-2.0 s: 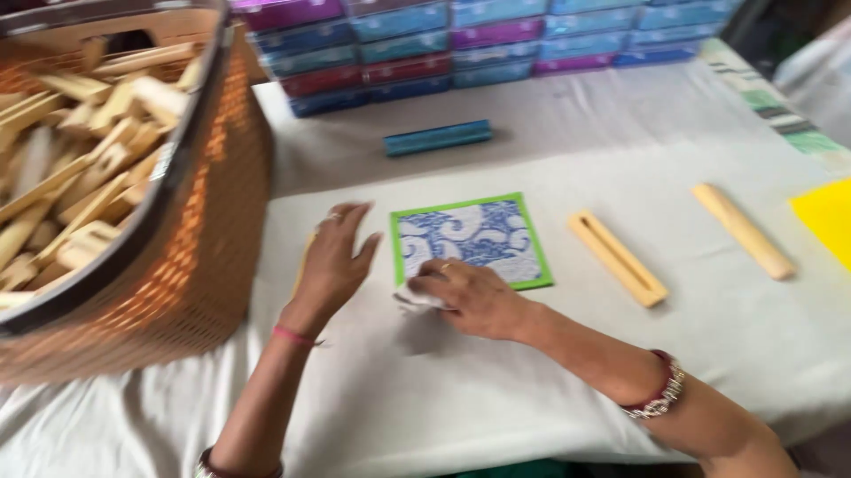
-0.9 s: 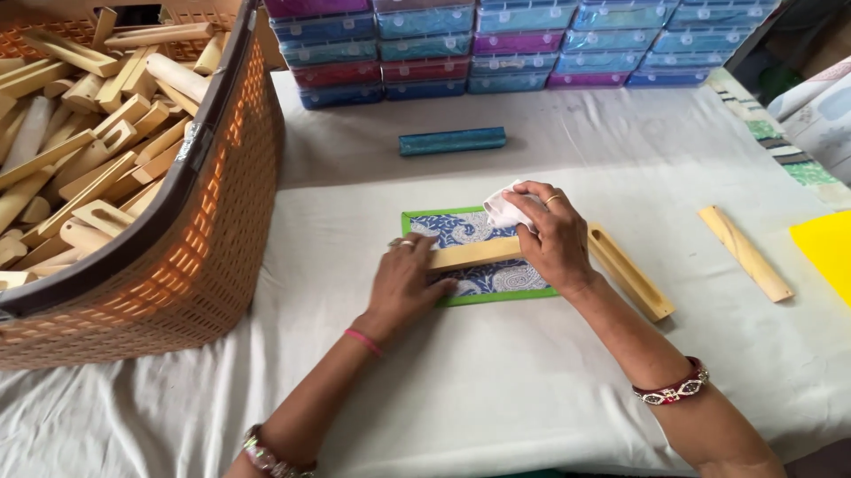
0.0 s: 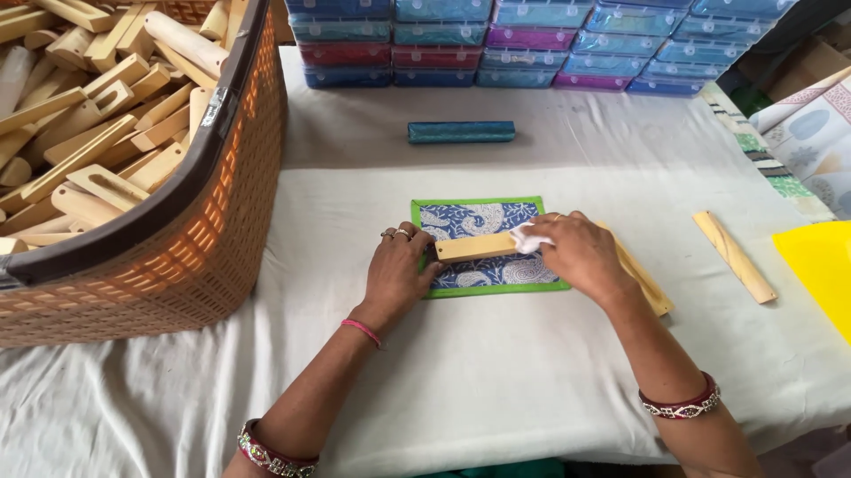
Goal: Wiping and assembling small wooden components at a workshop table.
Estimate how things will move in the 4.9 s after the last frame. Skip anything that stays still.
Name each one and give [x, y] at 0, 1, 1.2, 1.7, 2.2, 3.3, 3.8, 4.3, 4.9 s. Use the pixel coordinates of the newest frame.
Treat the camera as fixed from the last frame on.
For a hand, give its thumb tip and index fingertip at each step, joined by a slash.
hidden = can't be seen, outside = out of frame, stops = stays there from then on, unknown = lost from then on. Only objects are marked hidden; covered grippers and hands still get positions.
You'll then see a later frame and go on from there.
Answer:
slotted light wooden block: [487, 244] [473, 235] [470, 238] [471, 242] [479, 230] [484, 235] [491, 218] [471, 234] [471, 234]
small white wiping cloth: [529, 238] [507, 222] [497, 226] [498, 224] [517, 222] [490, 259] [462, 250] [498, 211] [504, 205]
left hand: [439, 269]/[429, 246] [442, 247]/[434, 238] [443, 261]/[435, 247] [443, 260]/[436, 251] [446, 262]/[440, 234] [454, 287]/[452, 260] [452, 278]/[440, 257] [456, 258]/[443, 242] [449, 268]/[448, 247]
right hand: [545, 249]/[516, 235] [519, 237]/[504, 219] [507, 244]/[490, 225] [503, 243]/[483, 227] [523, 235]/[513, 223] [488, 260]/[486, 247] [479, 269]/[462, 246] [510, 238]/[498, 208] [516, 229]/[500, 201]

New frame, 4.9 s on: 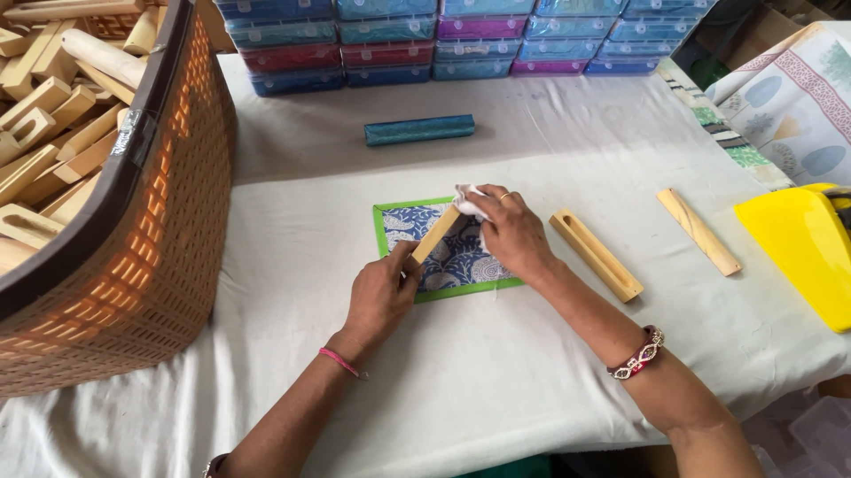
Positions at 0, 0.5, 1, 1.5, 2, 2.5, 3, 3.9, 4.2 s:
slotted light wooden block: [435, 235] [447, 217] [429, 232] [448, 219] [429, 234] [454, 216] [429, 235] [439, 237] [439, 235]
small white wiping cloth: [469, 202] [422, 259] [464, 210] [432, 244] [463, 209] [423, 240] [465, 209] [467, 219] [453, 236]
left hand: [418, 270]/[415, 249] [413, 281]/[410, 253] [422, 265]/[406, 236] [421, 275]/[413, 244] [410, 246]/[411, 243] [413, 264]/[416, 258] [418, 259]/[402, 232] [425, 284]/[420, 237] [424, 282]/[420, 236]
right hand: [483, 225]/[465, 197] [443, 277]/[416, 257] [484, 229]/[464, 203] [448, 262]/[418, 245] [479, 228]/[458, 201] [441, 261]/[409, 241] [487, 222]/[467, 204] [476, 233]/[460, 222] [459, 249]/[446, 235]

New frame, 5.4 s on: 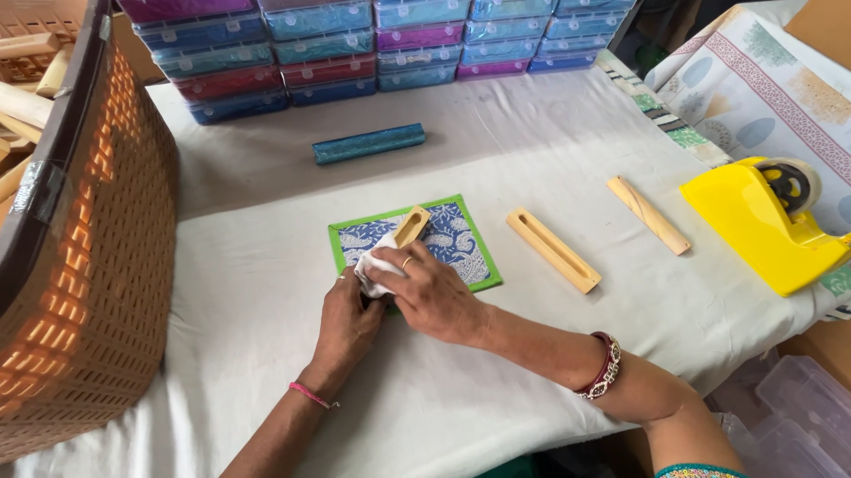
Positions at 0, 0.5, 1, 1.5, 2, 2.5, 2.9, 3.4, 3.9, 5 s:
slotted light wooden block: [407, 230] [392, 253] [416, 230] [400, 256] [371, 269] [384, 254] [400, 236] [406, 228] [381, 256] [386, 250]
small white wiping cloth: [379, 267] [420, 213] [378, 267] [427, 220] [391, 247] [415, 223] [381, 265] [391, 247] [406, 227] [408, 227]
left hand: [381, 294]/[369, 276] [384, 273]/[378, 257] [380, 292]/[382, 288] [389, 283]/[383, 263] [380, 283]/[357, 246] [384, 283]/[370, 259] [380, 289]/[366, 249] [355, 259]/[378, 269] [373, 267]/[381, 265] [371, 266]/[377, 261]
right hand: [398, 283]/[371, 268] [439, 234]/[411, 214] [398, 283]/[367, 274] [438, 230]/[427, 210] [411, 263]/[381, 247] [436, 243]/[409, 222] [399, 279]/[369, 268] [412, 267]/[376, 244] [424, 249]/[394, 226] [426, 249]/[397, 224]

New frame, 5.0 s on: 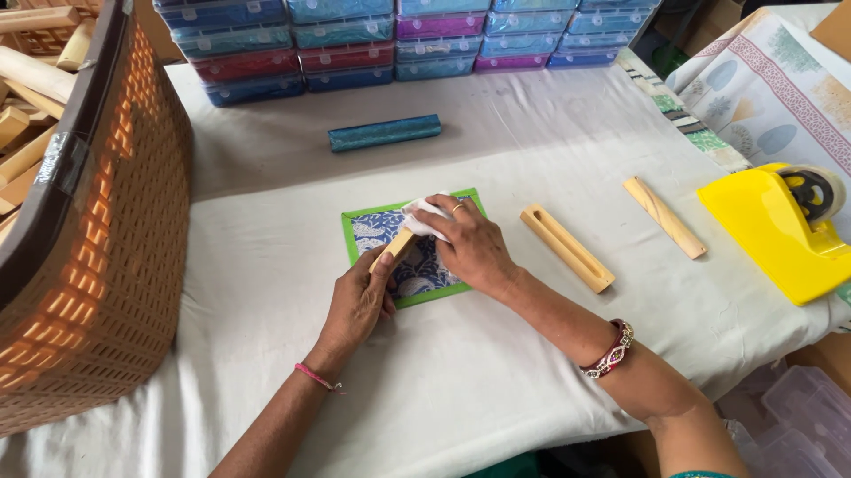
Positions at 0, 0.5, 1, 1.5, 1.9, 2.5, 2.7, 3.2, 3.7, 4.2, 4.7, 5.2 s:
slotted light wooden block: [402, 240] [390, 253] [415, 221] [401, 234] [401, 233] [405, 230] [406, 232] [410, 231] [399, 234] [415, 228] [408, 242] [405, 249]
small white wiping cloth: [424, 218] [414, 229] [394, 254] [412, 239] [421, 237] [409, 264] [424, 243] [409, 272] [419, 234] [409, 257] [414, 249] [432, 227]
left hand: [387, 255]/[392, 250] [389, 257]/[393, 255] [378, 253]/[391, 257] [372, 248]/[388, 245] [387, 254]/[386, 240] [385, 253]/[389, 242] [388, 255]/[391, 243] [381, 253]/[390, 248] [385, 254]/[391, 248] [404, 274]/[391, 250] [402, 279]/[383, 252] [407, 287]/[389, 261]
right hand: [441, 241]/[414, 215] [428, 254]/[396, 230] [416, 273]/[386, 247] [428, 262]/[402, 238] [427, 252]/[407, 237] [414, 277]/[398, 264] [430, 254]/[413, 245] [415, 278]/[402, 268] [431, 251]/[413, 234] [420, 270]/[395, 252] [429, 258]/[404, 243] [442, 241]/[421, 226]

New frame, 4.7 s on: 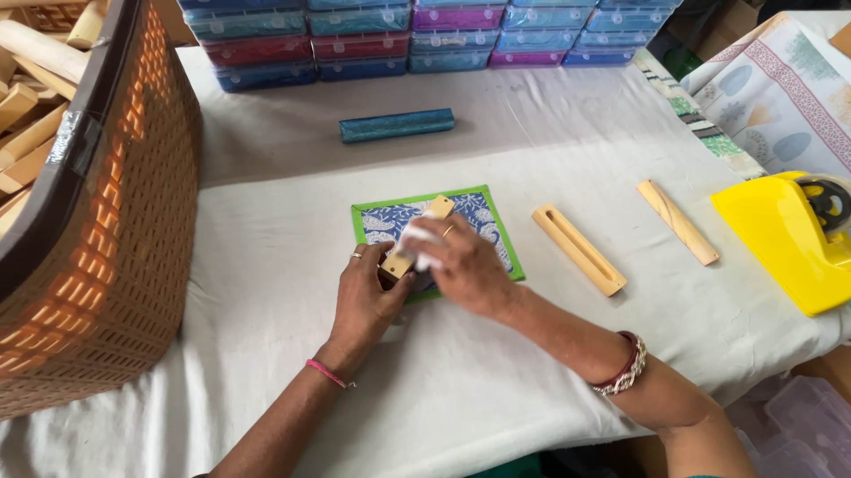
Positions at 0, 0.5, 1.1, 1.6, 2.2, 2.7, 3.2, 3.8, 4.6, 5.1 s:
small white wiping cloth: [422, 244] [439, 223] [438, 223] [447, 216] [449, 213] [444, 214] [422, 242] [423, 239] [439, 249] [438, 240]
left hand: [409, 274]/[390, 247] [414, 283]/[396, 256] [410, 280]/[393, 249] [411, 279]/[392, 248] [409, 279]/[391, 247] [407, 281]/[392, 245] [401, 270]/[381, 232] [394, 280]/[386, 229] [408, 279]/[379, 227] [405, 281]/[386, 230]
right hand: [436, 254]/[411, 238] [449, 238]/[429, 221] [449, 240]/[429, 222] [455, 233]/[437, 215] [459, 231]/[441, 211] [451, 233]/[433, 214] [429, 261]/[408, 235] [429, 261]/[406, 239] [440, 262]/[422, 241] [446, 255]/[426, 238]

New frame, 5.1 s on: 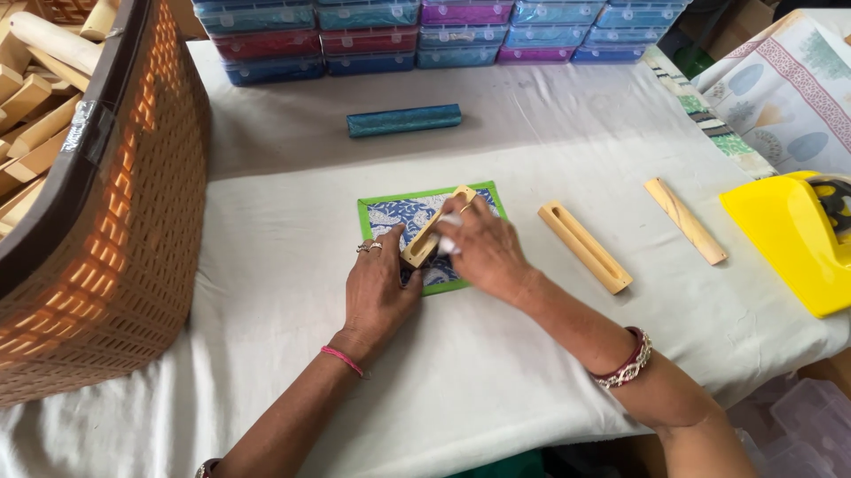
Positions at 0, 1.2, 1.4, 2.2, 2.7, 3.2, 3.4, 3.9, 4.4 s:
slotted light wooden block: [436, 228] [444, 222] [438, 226] [437, 228] [448, 215] [440, 227] [449, 218] [438, 227] [425, 232]
small white wiping cloth: [448, 236] [431, 260] [435, 246] [477, 206] [428, 248] [467, 218] [431, 261] [469, 201] [471, 213]
left hand: [416, 276]/[398, 225] [413, 276]/[393, 225] [414, 277]/[394, 224] [407, 271]/[394, 214] [404, 273]/[389, 216] [412, 270]/[409, 220] [410, 272]/[414, 221] [394, 267]/[399, 215] [397, 257]/[384, 238]
right hand: [456, 251]/[437, 234] [437, 256]/[432, 236] [442, 253]/[436, 232] [477, 215]/[473, 201] [447, 255]/[428, 245] [478, 224]/[462, 211] [449, 255]/[440, 242] [478, 214]/[470, 191] [475, 222]/[468, 204]

